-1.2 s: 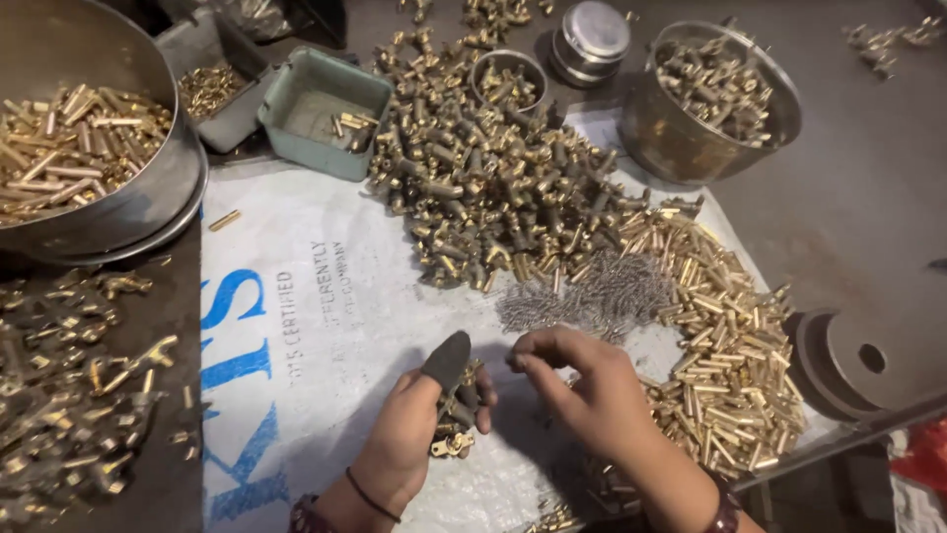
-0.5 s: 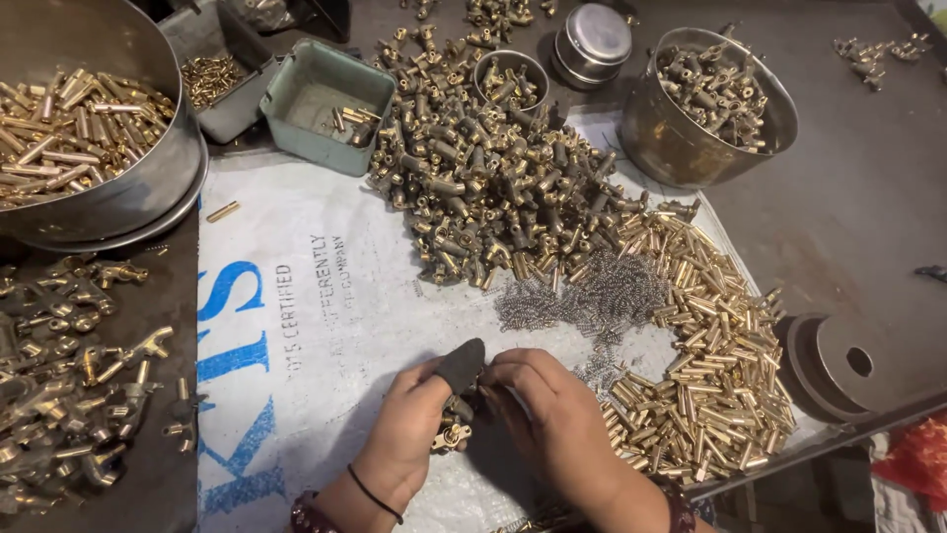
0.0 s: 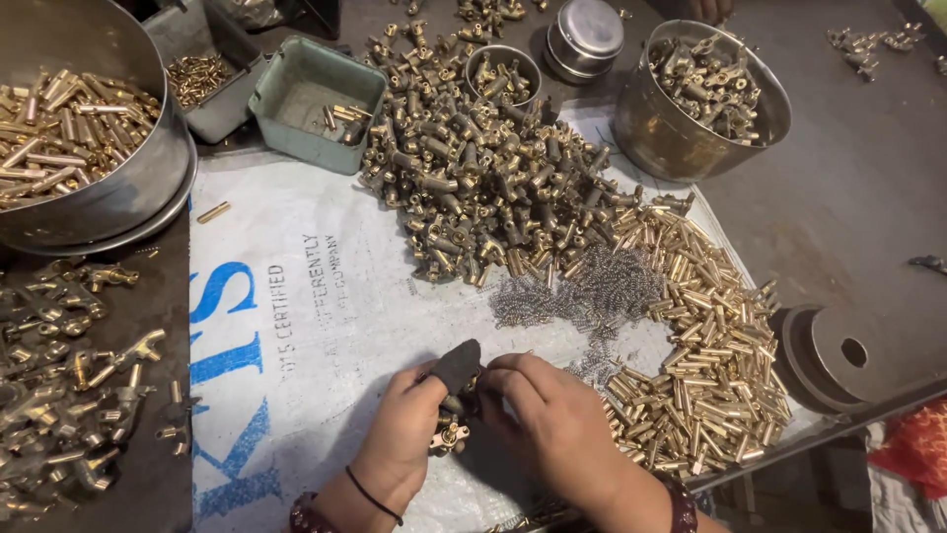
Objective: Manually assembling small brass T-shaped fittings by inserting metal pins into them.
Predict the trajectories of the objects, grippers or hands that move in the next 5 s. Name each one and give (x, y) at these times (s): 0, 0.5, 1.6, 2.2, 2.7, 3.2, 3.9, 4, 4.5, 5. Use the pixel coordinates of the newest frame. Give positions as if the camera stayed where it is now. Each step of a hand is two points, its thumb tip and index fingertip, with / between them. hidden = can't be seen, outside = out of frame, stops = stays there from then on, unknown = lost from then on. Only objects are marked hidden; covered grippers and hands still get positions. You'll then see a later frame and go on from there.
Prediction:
bunch of brass T-shaped fittings: (454, 416) (453, 414) (430, 388) hidden hidden hidden hidden hidden hidden hidden
brass T-shaped fitting: hidden hidden hidden hidden (464, 384) (493, 393) (507, 443) (501, 422) (498, 409) (473, 377)
left hand: (453, 365)/(470, 375) (450, 362)/(468, 377) (419, 349)/(438, 353) (274, 362)/(257, 281) (485, 404)/(494, 373) (507, 410)/(505, 387) (485, 468)/(497, 443) (489, 447)/(494, 424) (508, 428)/(519, 405) (498, 398)/(513, 362)
right hand: (492, 403)/(489, 381) (492, 391)/(499, 375) (505, 394)/(509, 377) (501, 256)/(491, 223) (499, 356)/(504, 335) (538, 354)/(533, 332) (446, 336)/(432, 314) (485, 349)/(466, 332) (518, 398)/(524, 389) (633, 358)/(627, 338)

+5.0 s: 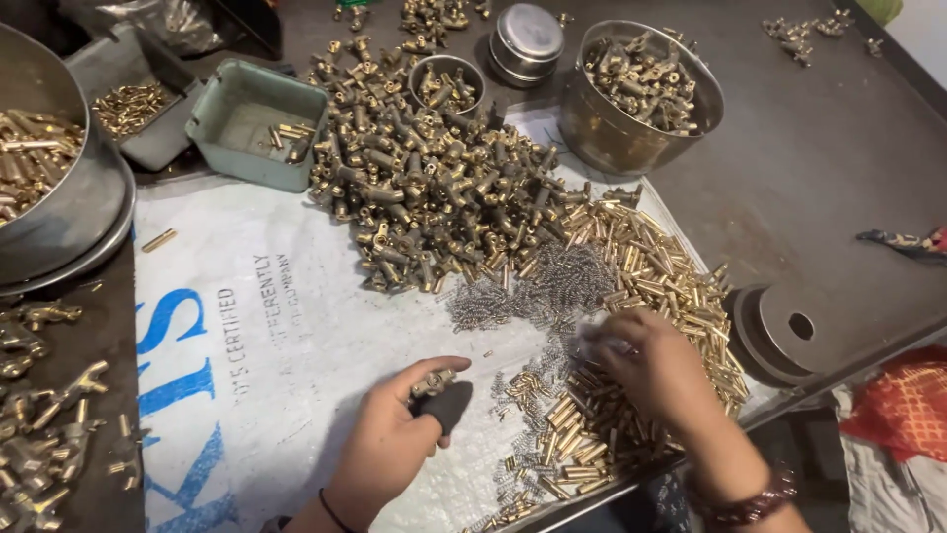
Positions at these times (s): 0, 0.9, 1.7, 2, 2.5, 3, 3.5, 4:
brass T-shaped fitting: (432, 385) (463, 417) hidden hidden (431, 416) (424, 420) hidden hidden
left hand: (458, 404)/(472, 366) (479, 439)/(477, 429) (448, 393)/(466, 415) (440, 381)/(455, 413) (437, 367)/(452, 412) (420, 369)/(437, 405) (444, 379)/(461, 417) (431, 390)/(459, 375)
right hand: (591, 351)/(585, 332) (493, 397)/(487, 380) (582, 355)/(581, 337) (579, 361)/(580, 344) (555, 351)/(557, 337) (444, 409)/(447, 389) (479, 267)/(486, 246) (470, 259)/(482, 248)

